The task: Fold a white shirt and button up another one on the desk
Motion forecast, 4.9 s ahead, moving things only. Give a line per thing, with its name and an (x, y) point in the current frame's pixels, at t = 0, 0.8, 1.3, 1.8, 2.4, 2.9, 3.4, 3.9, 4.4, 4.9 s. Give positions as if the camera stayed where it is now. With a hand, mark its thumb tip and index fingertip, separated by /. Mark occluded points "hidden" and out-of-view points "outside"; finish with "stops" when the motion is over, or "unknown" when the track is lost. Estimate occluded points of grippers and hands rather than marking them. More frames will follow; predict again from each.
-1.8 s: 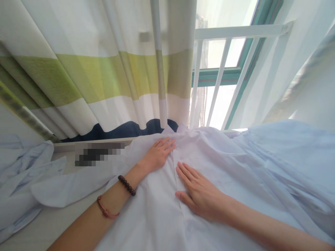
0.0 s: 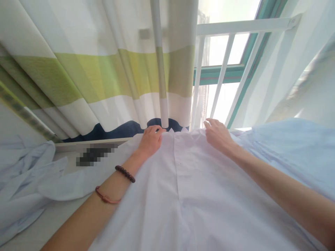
white button-up shirt: (179, 195) (184, 204) (182, 202) (183, 202) (184, 201) (186, 206) (183, 207) (183, 207) (183, 203) (182, 201)
left hand: (161, 135)/(166, 131) (175, 149)/(179, 140) (177, 140)/(177, 132) (177, 164)/(174, 152) (178, 158)/(174, 146) (178, 159)/(175, 148) (179, 166)/(179, 154) (177, 167)/(178, 153) (178, 174)/(178, 158) (162, 165)/(153, 154)
right hand: (207, 129)/(203, 125) (185, 186)/(182, 167) (187, 187)/(179, 173) (195, 165)/(195, 152) (193, 156)/(195, 145) (189, 183)/(188, 165) (185, 198)/(190, 200) (187, 198)/(185, 196) (191, 203)/(181, 188) (189, 206)/(180, 190)

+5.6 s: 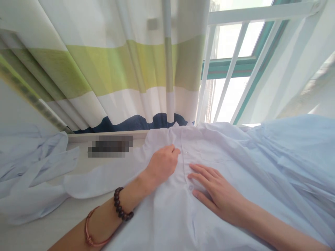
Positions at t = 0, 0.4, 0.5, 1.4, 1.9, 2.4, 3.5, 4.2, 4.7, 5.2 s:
white button-up shirt: (188, 192) (190, 194) (190, 193) (191, 193) (190, 195) (190, 196) (190, 189) (184, 175) (185, 179) (186, 184)
left hand: (176, 156)/(178, 156) (182, 166)/(183, 152) (182, 166)/(183, 152) (182, 164)/(185, 165) (185, 164)/(185, 165) (182, 164)/(184, 165) (177, 142)/(179, 133) (167, 117)/(171, 114) (180, 142)/(177, 130) (180, 173)/(183, 159)
right hand: (196, 192)/(188, 179) (196, 192)/(190, 172) (196, 192)/(190, 170) (199, 188)/(190, 184) (194, 192)/(190, 190) (197, 190)/(192, 192) (208, 139)/(205, 132) (214, 114)/(214, 111) (203, 132)/(205, 123) (198, 190)/(195, 167)

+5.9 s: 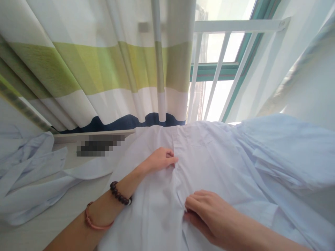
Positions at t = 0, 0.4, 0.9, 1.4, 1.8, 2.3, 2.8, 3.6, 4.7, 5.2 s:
white button-up shirt: (178, 185) (178, 188) (177, 189) (176, 184) (177, 184) (178, 183) (178, 183) (186, 185) (182, 183) (182, 186)
left hand: (180, 159)/(174, 163) (180, 159)/(176, 153) (168, 187)/(168, 165) (162, 200)/(163, 173) (163, 180)/(167, 176) (176, 171)/(170, 178) (178, 180)/(172, 171) (180, 182)/(186, 191) (176, 185)/(179, 162) (176, 188)/(174, 163)
right hand: (187, 215)/(192, 223) (193, 213)/(196, 220) (192, 195)/(187, 175) (189, 186)/(187, 164) (193, 193)/(187, 173) (189, 200)/(186, 190) (186, 218)/(187, 208) (205, 209)/(207, 204) (200, 208)/(187, 196) (202, 213)/(191, 179)

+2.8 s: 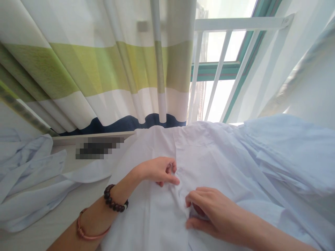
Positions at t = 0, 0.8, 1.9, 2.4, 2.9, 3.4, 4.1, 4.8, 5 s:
white button-up shirt: (179, 187) (187, 189) (183, 187) (184, 190) (178, 188) (178, 181) (177, 170) (178, 174) (180, 174)
left hand: (180, 185)/(173, 174) (181, 186)/(187, 195) (177, 189)/(180, 165) (177, 192)/(175, 165) (168, 174)/(165, 156) (167, 163)/(164, 149) (159, 127)/(161, 128) (171, 184)/(172, 171) (170, 182)/(172, 164)
right hand: (188, 225)/(188, 213) (208, 215)/(210, 210) (202, 214)/(189, 202) (205, 218)/(192, 183) (203, 161)/(204, 147) (200, 147)/(200, 138) (202, 128)/(200, 129) (194, 190)/(194, 185) (191, 189)/(190, 183)

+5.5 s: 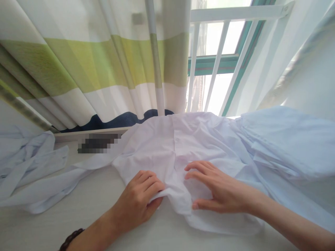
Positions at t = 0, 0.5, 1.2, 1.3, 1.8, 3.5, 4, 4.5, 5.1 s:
white button-up shirt: (176, 162) (175, 163) (171, 162) (171, 164) (172, 165) (174, 173) (174, 173) (175, 176) (176, 178)
left hand: (161, 194)/(164, 193) (158, 185)/(147, 173) (143, 178)/(143, 163) (154, 189)/(152, 178) (161, 195)/(164, 182) outside (99, 207)/(112, 199) (100, 215)/(110, 188) (121, 162)/(118, 152)
right hand: (194, 210)/(186, 182) (182, 216)/(181, 203) (182, 200)/(183, 188) (175, 220)/(179, 191) (178, 208)/(177, 199) (195, 242)/outside (195, 225)/(192, 243) (197, 228)/(201, 240) (203, 229)/(205, 241)

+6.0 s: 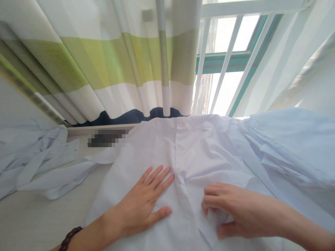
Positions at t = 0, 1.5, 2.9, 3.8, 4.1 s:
left hand: (170, 210)/(176, 178) (174, 184)/(179, 167) unknown
right hand: (223, 236)/(213, 223) outside (243, 155)/(226, 147) (235, 176)/(229, 159) (213, 195)/(203, 168)

